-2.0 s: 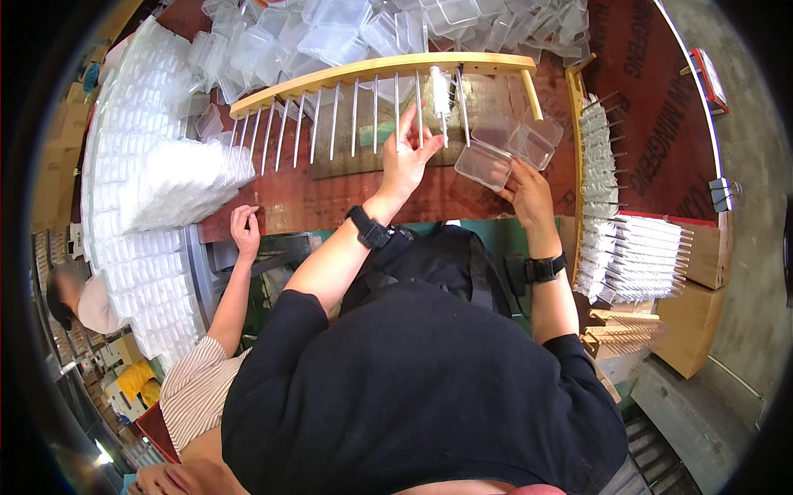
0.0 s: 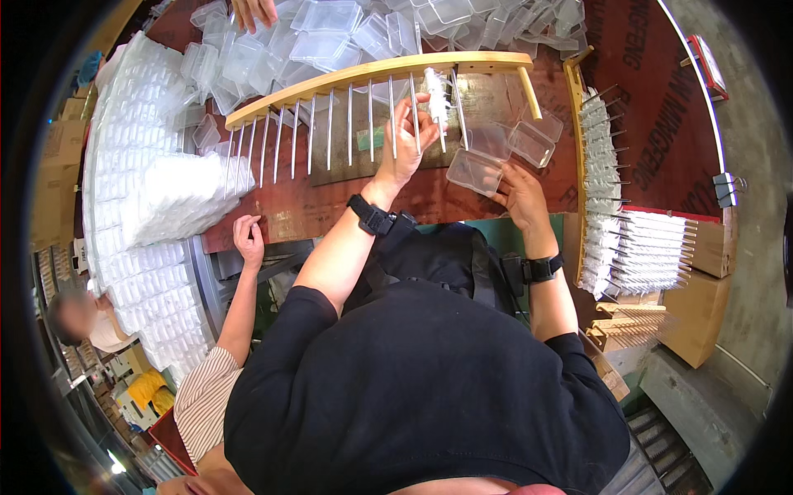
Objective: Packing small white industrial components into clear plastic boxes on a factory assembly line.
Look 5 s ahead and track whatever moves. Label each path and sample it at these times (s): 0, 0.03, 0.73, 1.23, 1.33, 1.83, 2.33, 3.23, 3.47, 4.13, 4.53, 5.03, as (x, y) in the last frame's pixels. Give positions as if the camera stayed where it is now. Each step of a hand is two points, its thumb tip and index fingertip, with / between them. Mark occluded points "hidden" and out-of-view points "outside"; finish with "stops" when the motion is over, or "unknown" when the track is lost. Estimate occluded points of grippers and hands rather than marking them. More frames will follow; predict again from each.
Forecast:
clear hinged plastic box: (480, 163) (478, 164) (478, 161) (477, 162) (477, 161) (477, 161) (461, 154) (449, 172) (457, 182) (440, 196) (442, 187) (429, 188)
bunch of white floss picks: (437, 104) (438, 104) (439, 101) (437, 102) (438, 103) (438, 109) (444, 144) (427, 172) (441, 189) (421, 207) (429, 204) (422, 204)
left hand: (444, 126)/(432, 96) (444, 126)/(432, 96) (448, 121)/(432, 98) (441, 126)/(436, 94) (440, 126)/(435, 94) (442, 124)/(433, 98) (450, 157)/(442, 126) (439, 188)/(434, 158) (448, 208)/(445, 176) (414, 217)/(414, 188) (420, 225)/(421, 179) (415, 198)/(410, 162)
right hand: (508, 164)/(497, 162) (507, 165)/(497, 164) (505, 164)/(495, 162) (505, 164)/(495, 164) (505, 165)/(495, 165) (504, 165)/(493, 163) (484, 154)/(471, 151) (470, 171)/(458, 167) (485, 186)/(473, 178) (467, 205)/(457, 199) (467, 199)/(457, 193) (453, 199)/(446, 191)

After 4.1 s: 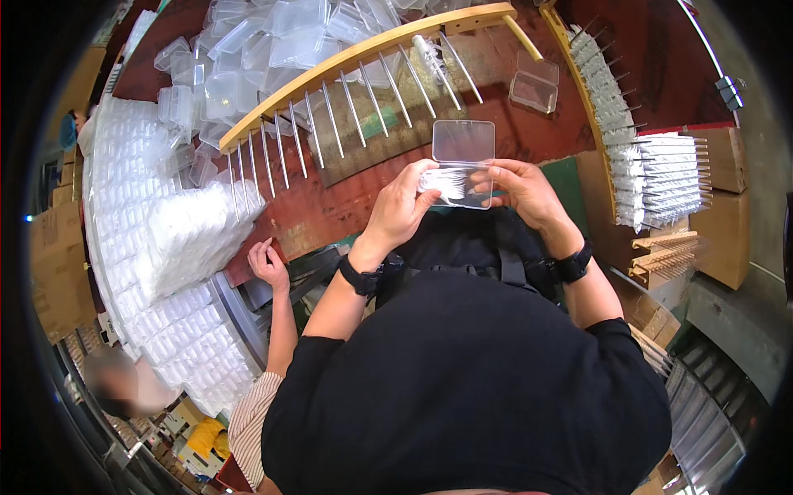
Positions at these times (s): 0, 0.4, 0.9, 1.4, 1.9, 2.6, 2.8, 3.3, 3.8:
clear hinged plastic box: (462, 167) (462, 157) (448, 162) (463, 153) (506, 146) (511, 129) (553, 147) (515, 113) (432, 145)
bunch of white floss picks: (446, 183) (454, 178) (446, 180) (456, 169) (499, 159) (502, 143) (547, 162) (507, 132) (433, 160)
left hand: (442, 195)/(434, 165) (450, 201)/(439, 154) (436, 176)/(420, 142) (437, 177)/(416, 135) (450, 91)/(419, 61) (442, 71)/(427, 46) (422, 159)/(404, 121) (435, 163)/(431, 135) (425, 182)/(400, 156)
right hand: (492, 169)/(479, 167) (490, 163)/(478, 160) (476, 167)/(466, 160) (490, 158)/(475, 154) (532, 153)/(516, 149) (537, 141)/(521, 137) (584, 156)/(566, 149) (540, 119)/(523, 115) (458, 139)/(463, 131)

